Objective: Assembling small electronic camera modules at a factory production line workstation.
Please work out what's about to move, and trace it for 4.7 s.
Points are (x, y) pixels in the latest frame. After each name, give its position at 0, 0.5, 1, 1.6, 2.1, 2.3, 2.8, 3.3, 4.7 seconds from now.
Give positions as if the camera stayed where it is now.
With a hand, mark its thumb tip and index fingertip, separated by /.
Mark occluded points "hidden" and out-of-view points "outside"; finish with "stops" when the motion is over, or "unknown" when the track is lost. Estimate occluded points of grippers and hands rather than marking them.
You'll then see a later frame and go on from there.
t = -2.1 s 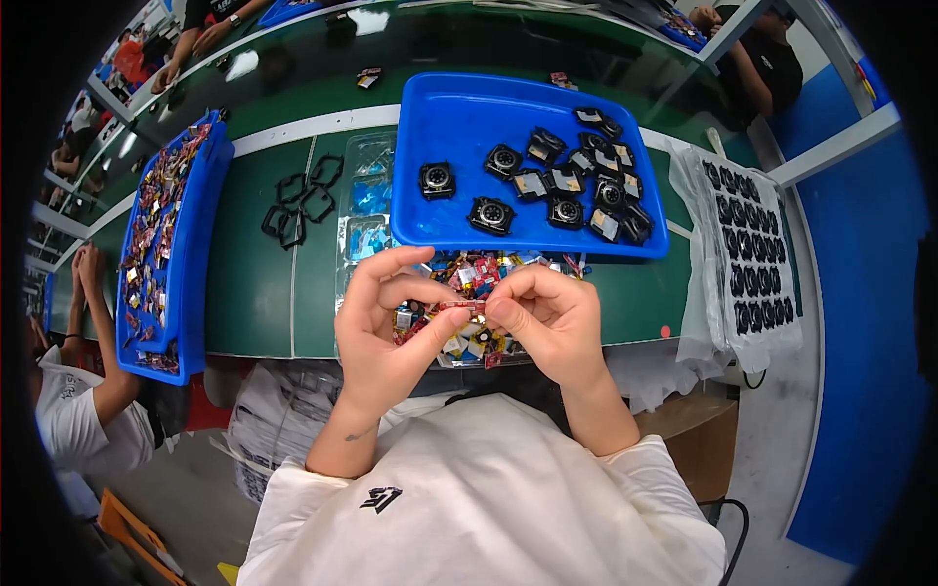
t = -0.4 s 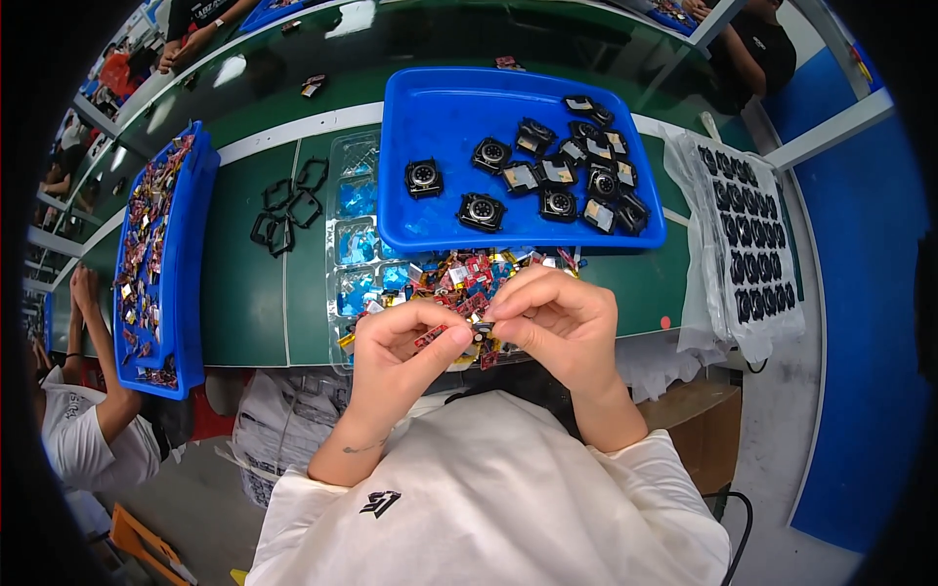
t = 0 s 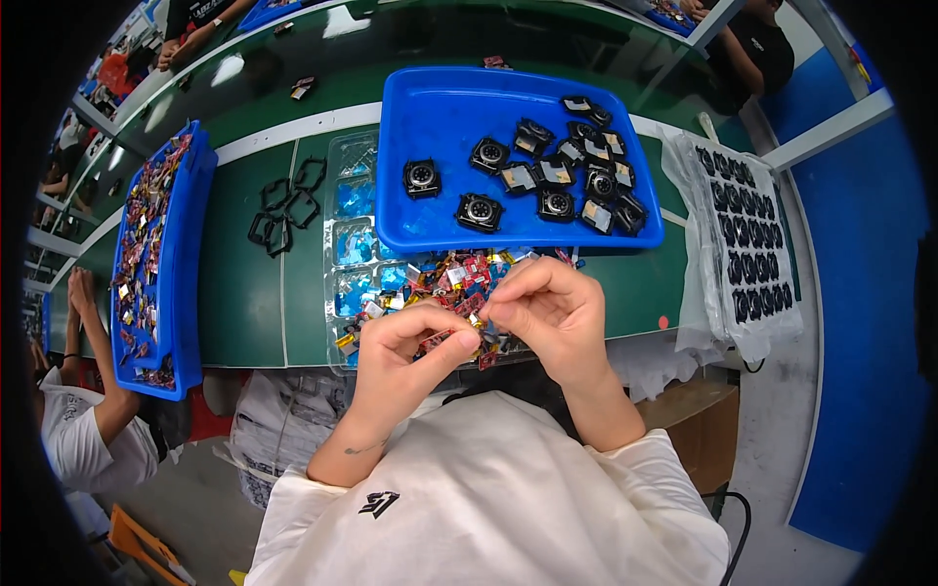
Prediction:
black watch-style casing: (478, 212) (469, 211) (513, 225) (479, 293) (485, 293) (488, 284) (491, 296) (484, 302) (516, 67)
red circuit board with battery: (466, 327) (418, 321) (373, 324) (451, 301) (461, 300) (470, 289) (465, 303) (454, 296) (513, 68)
left hand: (471, 339)/(473, 331) (443, 326)/(441, 317) (433, 323)/(430, 318) (453, 303)/(451, 294) (455, 297)/(456, 286) (454, 300)/(449, 284) (453, 318)/(445, 303) (458, 310)/(433, 299) (406, 300)/(399, 289)
right hand: (493, 319)/(495, 303) (492, 231)/(500, 214) (500, 245)/(530, 245) (473, 306)/(459, 268) (482, 299)/(462, 269) (492, 289)/(477, 261) (487, 293)/(478, 264) (482, 309)/(481, 282) (515, 219)/(510, 197)

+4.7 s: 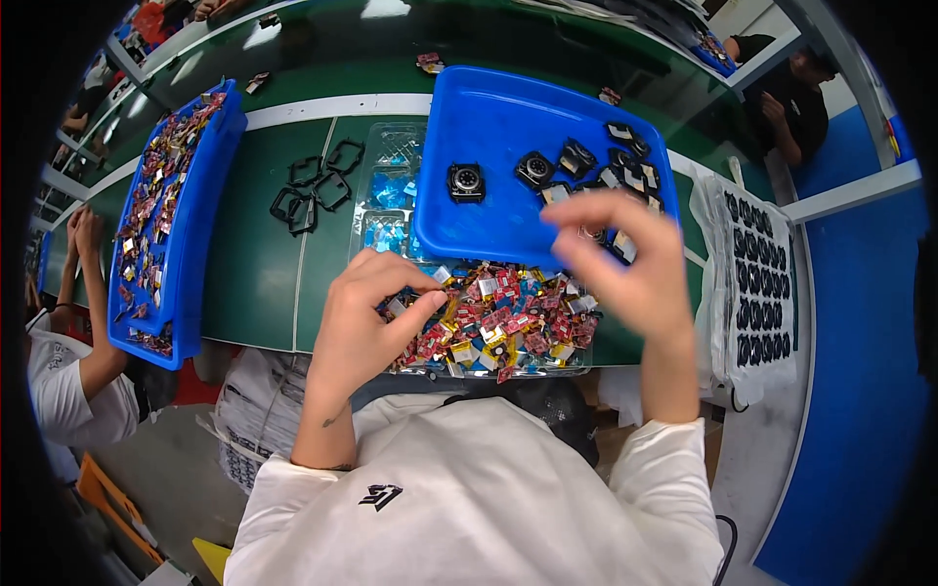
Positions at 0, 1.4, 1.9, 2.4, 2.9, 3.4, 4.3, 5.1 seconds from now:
black watch-style casing: (602, 198) (602, 198) (602, 198) (602, 198) (602, 198) (602, 198) (602, 198) (619, 211)
red circuit board with battery: (437, 297) (504, 331) (468, 330) (490, 332) (500, 350) (494, 336) (486, 349) (487, 347)
left hand: (436, 301)/(432, 289) (483, 347)/(477, 338) (481, 338)/(461, 331) (482, 342)/(477, 329) (493, 347)/(487, 340) (487, 345)/(483, 338) (484, 350)/(483, 344) (483, 348)/(479, 346)
right hand: (565, 241)/(564, 219) (538, 309)/(554, 287) (535, 314)/(540, 299) (513, 336)/(512, 327) (525, 346)/(521, 352) (515, 339)/(514, 330) (533, 308)/(542, 302) (611, 209)/(621, 197)

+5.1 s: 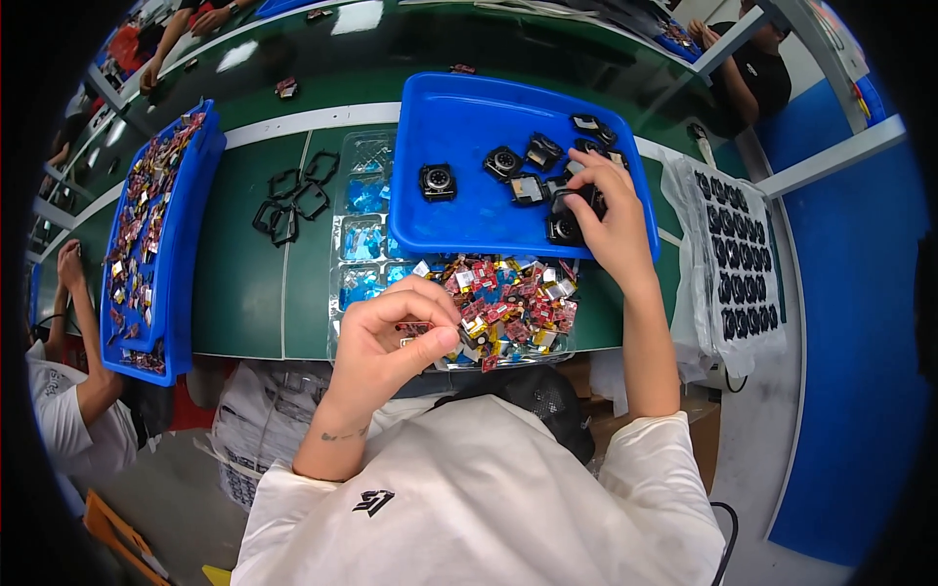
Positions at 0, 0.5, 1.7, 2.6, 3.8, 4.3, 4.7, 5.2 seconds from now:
black watch-style casing: (580, 196) (495, 276) (490, 270) (511, 282) (550, 80) (477, 57) stops
red circuit board with battery: (459, 335) (454, 293) (483, 289) (494, 269) (548, 82) (468, 57) stops
left hand: (455, 337)/(451, 335) (474, 286)/(470, 282) (475, 287)/(472, 280) (471, 301)/(440, 308) (479, 323)/(469, 306) (470, 291)/(461, 286) (453, 262)/(444, 258) (462, 298)/(456, 281)
right hand: (572, 195)/(580, 182) (493, 288)/(486, 250) (501, 282)/(496, 260) (493, 305)/(491, 284) (571, 77)/(574, 75) (530, 231)/(518, 214) (473, 289)/(475, 253) (486, 296)/(490, 266)

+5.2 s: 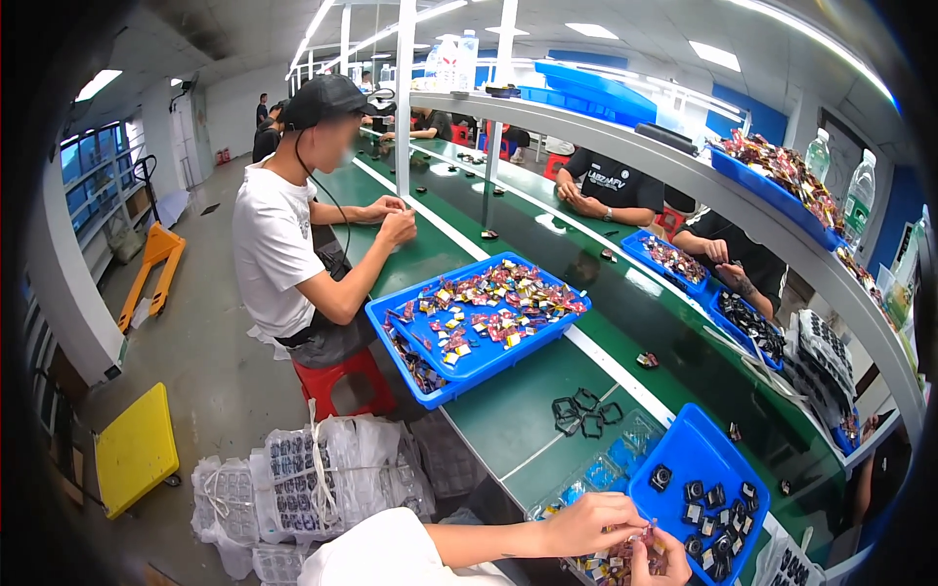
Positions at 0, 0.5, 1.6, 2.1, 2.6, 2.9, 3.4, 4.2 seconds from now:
black watch-style casing: (700, 533) (700, 533) (700, 533) (700, 533) (700, 533) (700, 533) (689, 532) (657, 541)
left hand: (638, 531)/(641, 522) (624, 514)/(620, 515) (616, 538)/(630, 527) (616, 558)/(619, 549) (612, 560)/(615, 557) (617, 549)/(617, 546) (619, 546)/(618, 545) (638, 543)/(639, 539)
right hand: (641, 541)/(658, 528) (634, 545)/(646, 533) (637, 546)/(640, 532) (632, 561)/(634, 562) (644, 556)/(635, 561) (640, 558)/(656, 541) (674, 556)/(697, 529) (654, 548)/(665, 529)

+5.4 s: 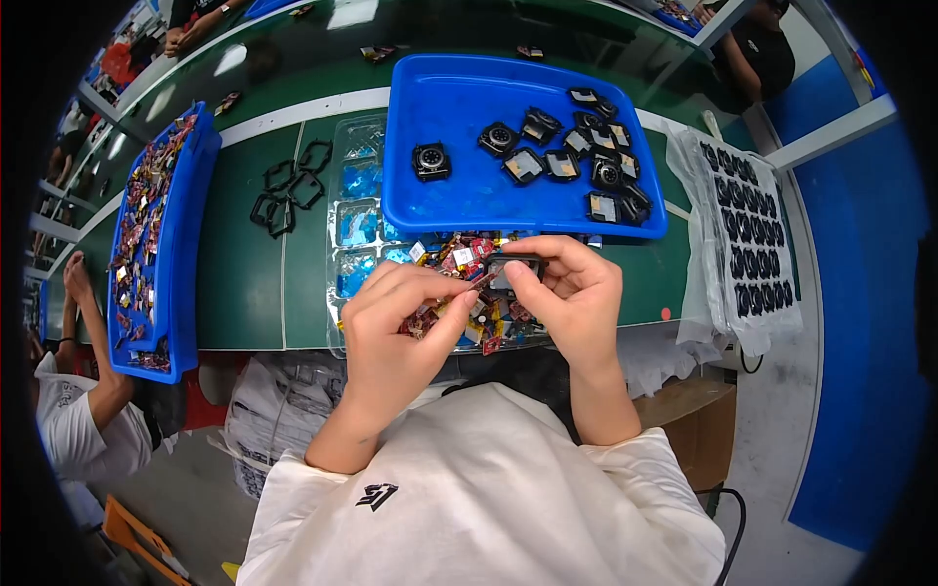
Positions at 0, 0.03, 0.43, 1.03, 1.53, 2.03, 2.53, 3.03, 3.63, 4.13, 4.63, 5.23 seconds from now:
black watch-style casing: (514, 274) (514, 274) (501, 275) (506, 279) (641, 71) (627, 80) (574, 68) stops
red circuit board with battery: (478, 283) (477, 284) (479, 285) (474, 282) (633, 70) (624, 80) (571, 67) stops
red circuit board with battery: hidden hidden hidden hidden hidden hidden hidden (403, 331) (408, 307) (412, 296) (434, 314) (468, 320)
left hand: (463, 294)/(457, 289) (462, 293)/(455, 290) (468, 300)/(466, 292) (456, 307)/(442, 299) (306, 286)/(311, 293) (325, 279)/(320, 302) (385, 289)/(383, 258) (405, 346)/(400, 315) (396, 298)/(388, 295) (397, 287)/(388, 295) (427, 333)/(412, 307) (464, 340)/(462, 326)
right hand: (511, 270)/(508, 246) (510, 272)/(508, 247) (499, 282)/(503, 259) (512, 285)/(517, 265) (644, 70)/(646, 76) (640, 81)/(637, 84) (569, 159)/(557, 156) (427, 356)/(426, 325) (396, 344)/(419, 311) (439, 316)/(433, 299) (466, 314)/(463, 301) (489, 317)/(490, 297)

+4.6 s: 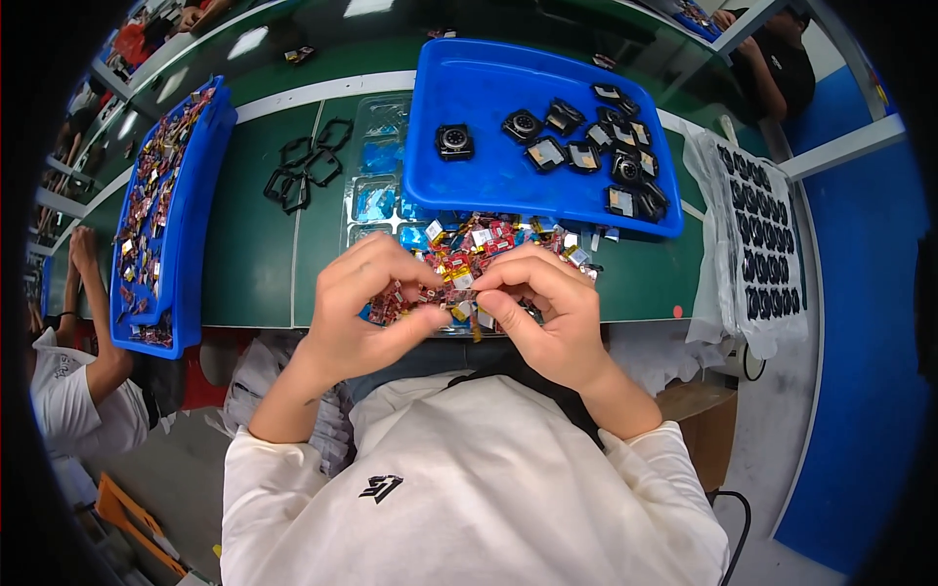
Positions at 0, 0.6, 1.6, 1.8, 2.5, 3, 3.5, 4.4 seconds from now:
black watch-style casing: (621, 202) (621, 202) (621, 202) (621, 202) (633, 203) (513, 246) (496, 256) (517, 256)
red circuit board with battery: (451, 296) (485, 304) (480, 318) (460, 325) (455, 319) (465, 267) (454, 268) (489, 263)
left hand: (443, 315)/(430, 287) (479, 325)/(478, 310) (478, 316)/(476, 314) (471, 332)/(468, 327) (474, 318)/(470, 317) (503, 269)/(499, 260) (481, 260)/(478, 254) (484, 281)/(477, 265)
right hand: (484, 297)/(482, 284) (506, 302)/(509, 282) (507, 314)/(502, 312) (521, 263)/(535, 259) (640, 199)/(631, 172) (526, 248)/(521, 212) (506, 263)/(503, 228) (511, 249)/(515, 225)

